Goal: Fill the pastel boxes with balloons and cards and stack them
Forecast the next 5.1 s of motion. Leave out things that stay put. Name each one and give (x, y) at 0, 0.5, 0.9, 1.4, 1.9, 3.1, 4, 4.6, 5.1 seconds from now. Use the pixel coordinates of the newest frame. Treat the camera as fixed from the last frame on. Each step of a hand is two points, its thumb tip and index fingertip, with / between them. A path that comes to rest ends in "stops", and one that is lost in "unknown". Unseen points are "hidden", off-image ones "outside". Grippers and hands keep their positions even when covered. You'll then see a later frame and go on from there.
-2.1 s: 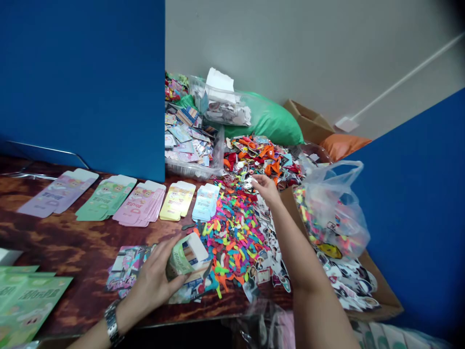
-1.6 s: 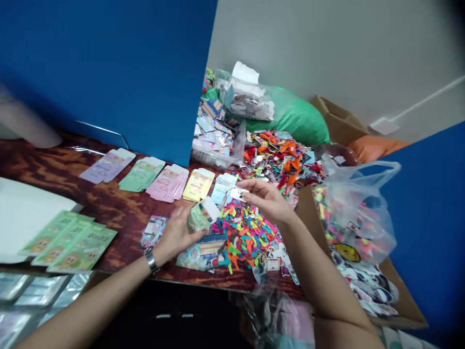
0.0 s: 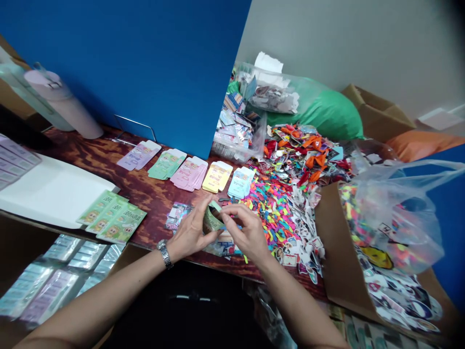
green pastel box: (212, 217) (212, 216) (162, 220) (139, 230) stops
green pastel box: hidden hidden hidden (166, 162) (174, 159) (201, 189) (211, 206) (208, 209) (207, 214)
left hand: (217, 228)/(211, 196) (213, 226)/(207, 193) (175, 229)/(174, 201) (165, 194)/(157, 175) (183, 168)/(168, 158) (202, 198)/(199, 175) (210, 218)/(211, 198) (210, 220)/(205, 187) (204, 220)/(206, 190)
right hand: (225, 217)/(219, 212) (221, 225)/(218, 205) (198, 231)/(197, 209) (208, 231)/(201, 214) (208, 237)/(200, 223) (209, 191)/(208, 192) (226, 201)/(219, 194) (216, 215)/(209, 196) (207, 223)/(208, 201)

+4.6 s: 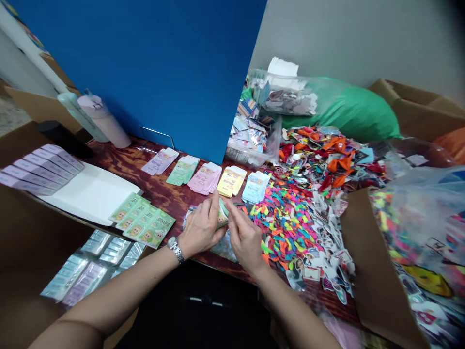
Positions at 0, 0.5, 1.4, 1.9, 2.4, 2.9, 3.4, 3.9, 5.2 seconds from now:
green pastel box: (222, 212) (221, 217) (216, 216) (221, 219) (223, 222) (233, 221) (240, 227) (242, 227) (250, 220)
blue and tan striped card: hidden hidden (240, 237) (246, 227) (240, 211) (231, 216) (237, 221) hidden hidden
left hand: (224, 224)/(219, 191) (219, 223)/(220, 194) (221, 234)/(215, 204) (223, 235)/(217, 209) (230, 232)/(221, 210) (234, 232)/(228, 208) (239, 239)/(234, 212) (242, 240)/(238, 213) (246, 229)/(248, 206)
right hand: (230, 219)/(223, 200) (222, 226)/(222, 204) (243, 249)/(242, 227) (246, 228)/(251, 220) (252, 214)/(257, 200) (288, 231)/(283, 225) (308, 242)/(304, 244) (286, 220)/(291, 222) (258, 221)/(254, 218)

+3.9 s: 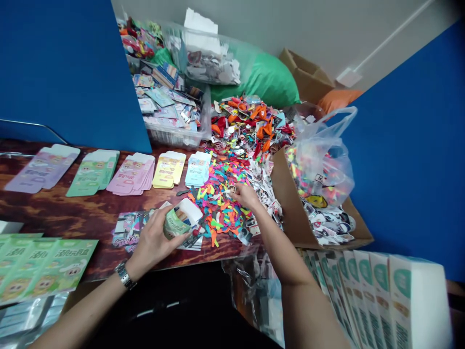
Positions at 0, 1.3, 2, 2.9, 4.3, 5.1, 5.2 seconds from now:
green pastel box: (181, 219) (191, 208) (188, 210) (182, 198) (170, 212) (175, 208) (179, 205)
left hand: (187, 230)/(177, 205) (192, 217)/(187, 194) (189, 221)/(182, 195) (191, 207)/(178, 186) (185, 221)/(171, 193) (181, 216)/(170, 192) (182, 215)/(172, 191)
right hand: (232, 193)/(236, 193) (200, 205)/(195, 204) (238, 153)/(235, 152) (212, 163)/(203, 158) (182, 207)/(179, 206) (231, 153)/(233, 152) (229, 153)/(232, 151)

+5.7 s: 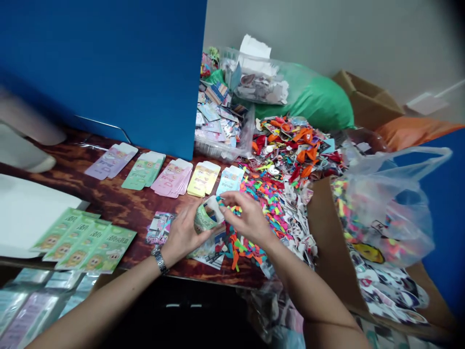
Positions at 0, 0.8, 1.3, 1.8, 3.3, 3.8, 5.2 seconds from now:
green pastel box: (208, 215) (200, 229) (199, 230) (180, 240) (122, 255) stops
green pastel box: hidden hidden (134, 176) (134, 176) (147, 166) (156, 211) (182, 222)
left hand: (213, 225)/(205, 199) (206, 241)/(199, 214) (202, 241)/(190, 208) (177, 255)/(174, 219) (142, 162)/(135, 148) (156, 188)/(161, 172) (192, 228)/(180, 198)
right hand: (224, 205)/(221, 196) (214, 230)/(205, 219) (208, 236)/(196, 228) (188, 248)/(186, 224) (172, 245)/(159, 238) (177, 205)/(174, 191) (191, 217)/(187, 211)

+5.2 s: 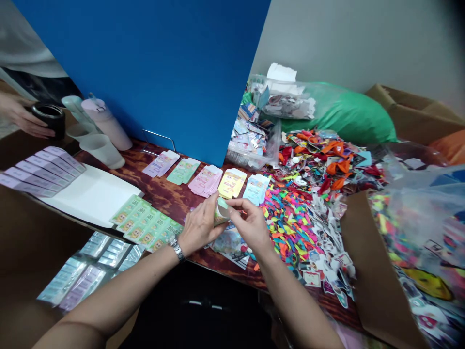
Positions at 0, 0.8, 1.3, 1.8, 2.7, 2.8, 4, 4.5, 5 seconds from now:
green pastel box: (222, 210) (217, 215) (212, 209) (220, 216) (244, 226) (246, 229) (246, 228) (243, 228) (249, 225)
dark blue-gray card: hidden hidden (232, 236) (247, 215) (245, 222) (247, 223) hidden hidden hidden
left hand: (225, 221)/(219, 192) (230, 231)/(213, 185) (219, 225)/(210, 192) (220, 225)/(220, 204) (241, 239)/(240, 211) (243, 241)/(242, 212) (239, 239)/(242, 213) (238, 239)/(238, 213) (243, 237)/(243, 212)
right hand: (228, 208)/(225, 203) (236, 200)/(232, 194) (234, 246)/(236, 234) (267, 219)/(259, 215) (292, 256)/(289, 251) (300, 271)/(300, 265) (255, 258)/(248, 229) (284, 226)/(282, 218) (283, 222)/(281, 223)

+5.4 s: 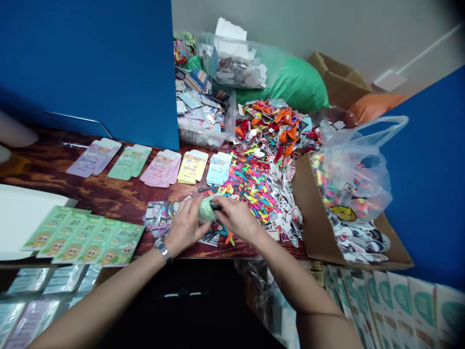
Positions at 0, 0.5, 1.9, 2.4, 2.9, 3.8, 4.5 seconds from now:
green pastel box: (208, 209) (205, 207) (206, 217) (181, 215) (179, 217) (194, 208) (200, 202)
yellow trinket: hidden hidden hidden (220, 183) (181, 215) hidden hidden
left hand: (208, 219)/(205, 194) (207, 215)/(204, 192) (209, 239)/(197, 202) (186, 233)/(175, 201) (186, 228)/(176, 200) (194, 216)/(187, 190) (202, 212)/(196, 185)

